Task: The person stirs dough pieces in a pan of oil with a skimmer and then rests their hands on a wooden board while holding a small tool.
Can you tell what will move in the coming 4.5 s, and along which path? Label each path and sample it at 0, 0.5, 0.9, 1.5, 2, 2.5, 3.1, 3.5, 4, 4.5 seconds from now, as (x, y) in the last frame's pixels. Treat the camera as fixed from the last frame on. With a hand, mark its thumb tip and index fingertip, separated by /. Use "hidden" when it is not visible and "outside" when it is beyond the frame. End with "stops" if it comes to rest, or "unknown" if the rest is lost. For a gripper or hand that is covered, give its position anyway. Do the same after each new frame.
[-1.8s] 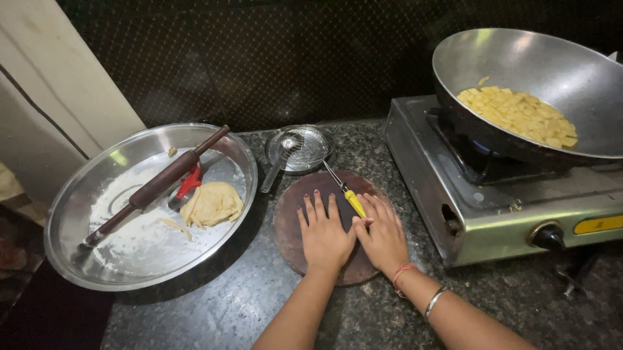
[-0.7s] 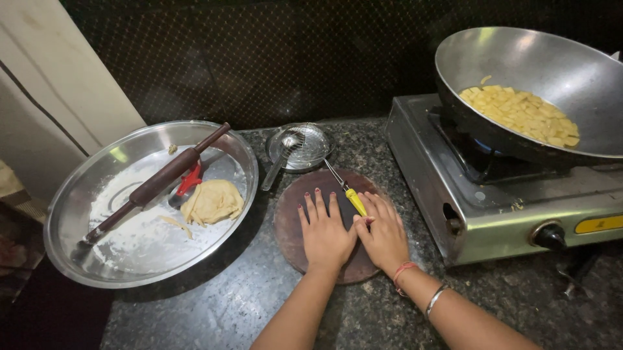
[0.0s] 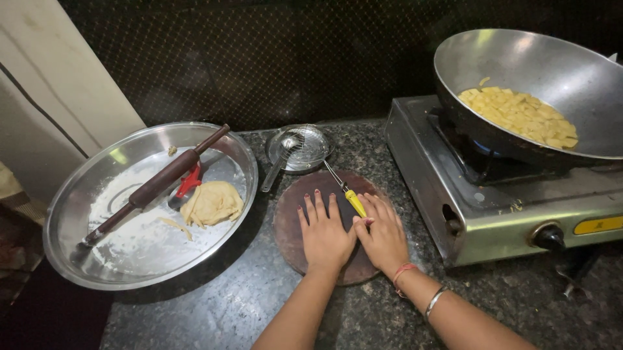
wire skimmer with yellow handle: (326, 165) (326, 165) (326, 165) (326, 165) (326, 165) (326, 165) (326, 165) (324, 166) (325, 159) (352, 34)
left hand: (359, 216)/(328, 193) (360, 216)/(329, 194) (359, 216)/(329, 193) (360, 216)/(328, 193) (360, 216)/(328, 193) (360, 216)/(328, 193) (359, 216)/(329, 193) (341, 208)/(329, 194) (329, 191)/(326, 186) (348, 63)/(342, 56)
right hand: (356, 220)/(362, 195) (356, 220)/(362, 195) (356, 219)/(363, 195) (356, 220)/(362, 193) (356, 219)/(363, 194) (357, 220)/(363, 194) (357, 219)/(363, 194) (348, 210)/(354, 187) (355, 203)/(362, 191) (417, 100)/(410, 90)

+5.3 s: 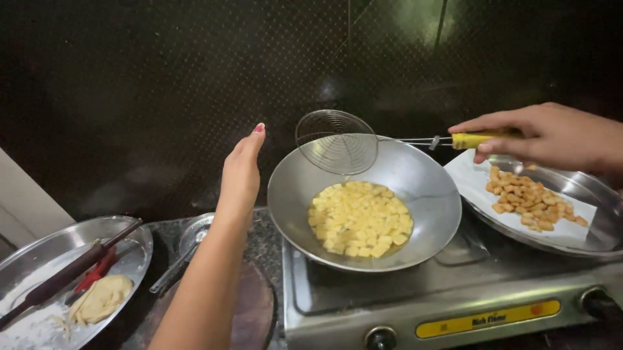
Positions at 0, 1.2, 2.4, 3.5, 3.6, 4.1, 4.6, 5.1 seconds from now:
wire skimmer with yellow handle: (394, 140) (393, 176) (398, 177) (403, 168) (405, 166) (407, 183) (402, 149) (411, 133)
left hand: (258, 129)/(262, 133) (251, 127)/(258, 133) (249, 125)/(255, 131) (232, 126)/(244, 128) stops
right hand: (471, 151)/(457, 132) (477, 177)/(460, 166) (471, 171)/(460, 169) (506, 151)/(488, 140) (516, 148)/(493, 137) (506, 169)/(482, 157) (493, 145)/(473, 134) (506, 127)/(485, 115)

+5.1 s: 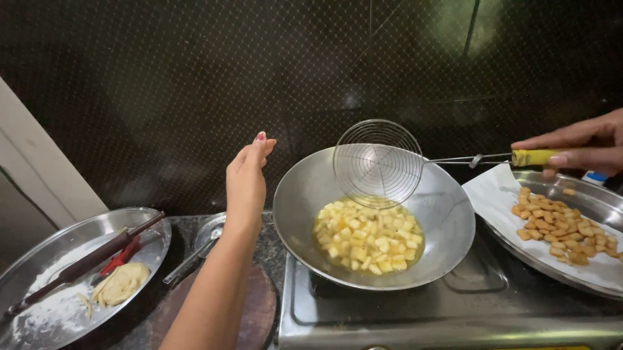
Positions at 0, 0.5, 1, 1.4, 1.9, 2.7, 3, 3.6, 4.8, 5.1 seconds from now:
wire skimmer with yellow handle: (440, 161) (436, 161) (434, 154) (432, 157) (458, 143) (422, 199) (437, 217) (417, 181) (408, 213) (406, 193)
left hand: (258, 140)/(273, 143) (258, 139)/(273, 145) (264, 142)/(277, 145) (274, 150)/(284, 150) (279, 146)/(286, 153) (270, 149)/(279, 150) (273, 149)/(280, 151) (271, 148)/(278, 149) (266, 146)/(272, 148) (263, 143)/(271, 148)
right hand: (544, 161)/(521, 148) (540, 159)/(517, 146) (535, 155)/(517, 144) (538, 157)/(516, 144) (554, 147)/(535, 135) (529, 193)/(506, 181) (550, 199)/(524, 190) (509, 188)/(483, 172) (484, 212)/(489, 218) (499, 206)/(488, 192)

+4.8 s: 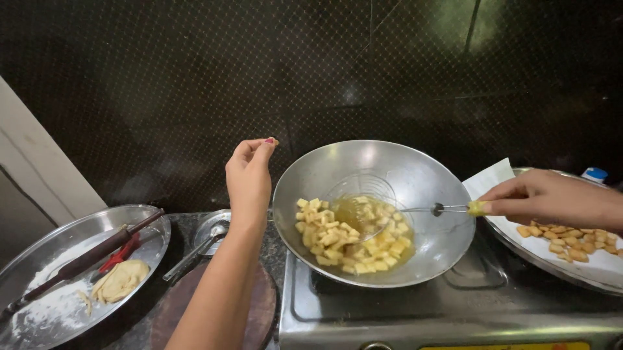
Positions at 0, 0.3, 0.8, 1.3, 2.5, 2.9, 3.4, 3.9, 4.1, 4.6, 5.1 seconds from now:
wire skimmer with yellow handle: (409, 210) (407, 190) (423, 192) (430, 193) (438, 201) (403, 188) (429, 202) (427, 182) (435, 174) (419, 206) (444, 191)
right hand: (485, 209)/(490, 215) (501, 203)/(490, 189) (535, 197)/(513, 180) (525, 200)/(510, 187) (517, 204)/(515, 203) (498, 197)/(489, 190) (532, 207)/(513, 192) (527, 201)/(510, 185) (523, 196)/(509, 176) (529, 211)/(483, 198) (564, 201)/(528, 184)

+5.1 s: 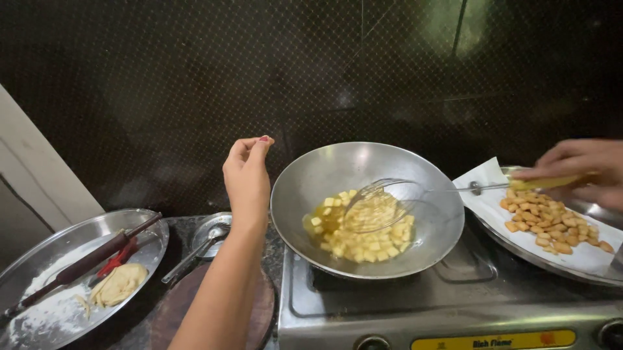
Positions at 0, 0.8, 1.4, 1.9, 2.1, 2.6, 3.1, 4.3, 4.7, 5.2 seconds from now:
wire skimmer with yellow handle: (437, 191) (456, 192) (430, 177) (441, 180) (443, 171) (409, 117) (262, 212) (235, 266) (236, 268) (231, 270)
left hand: (263, 140)/(269, 144) (266, 142)/(273, 144) (261, 141)/(271, 145) (240, 144)/(258, 148) (236, 151)/(251, 152) (203, 158)/(214, 155) (205, 227)/(205, 221) (248, 308)/(225, 284) (245, 314)/(225, 285) (240, 316)/(221, 288)
right hand: (552, 198)/(517, 183) (579, 194)/(541, 179) (530, 218)/(510, 193) (524, 231)/(519, 210) (527, 228)/(520, 206) (487, 177)/(480, 152) (297, 257)/(293, 232) (264, 300)/(269, 283) (258, 317)/(263, 292) (250, 319)/(257, 294)

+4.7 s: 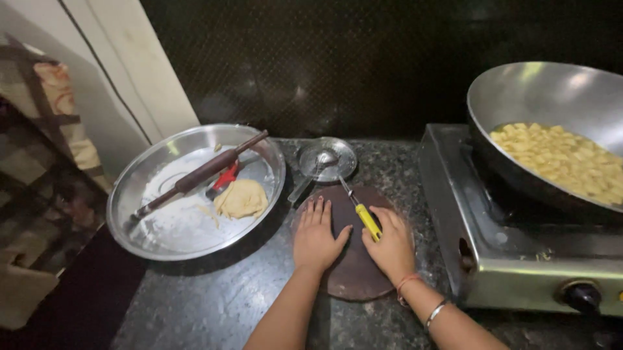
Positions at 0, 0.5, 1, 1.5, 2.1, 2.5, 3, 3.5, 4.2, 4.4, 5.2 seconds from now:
right hand: (365, 231)/(372, 208) (358, 233)/(365, 209) (357, 237)/(363, 213) stops

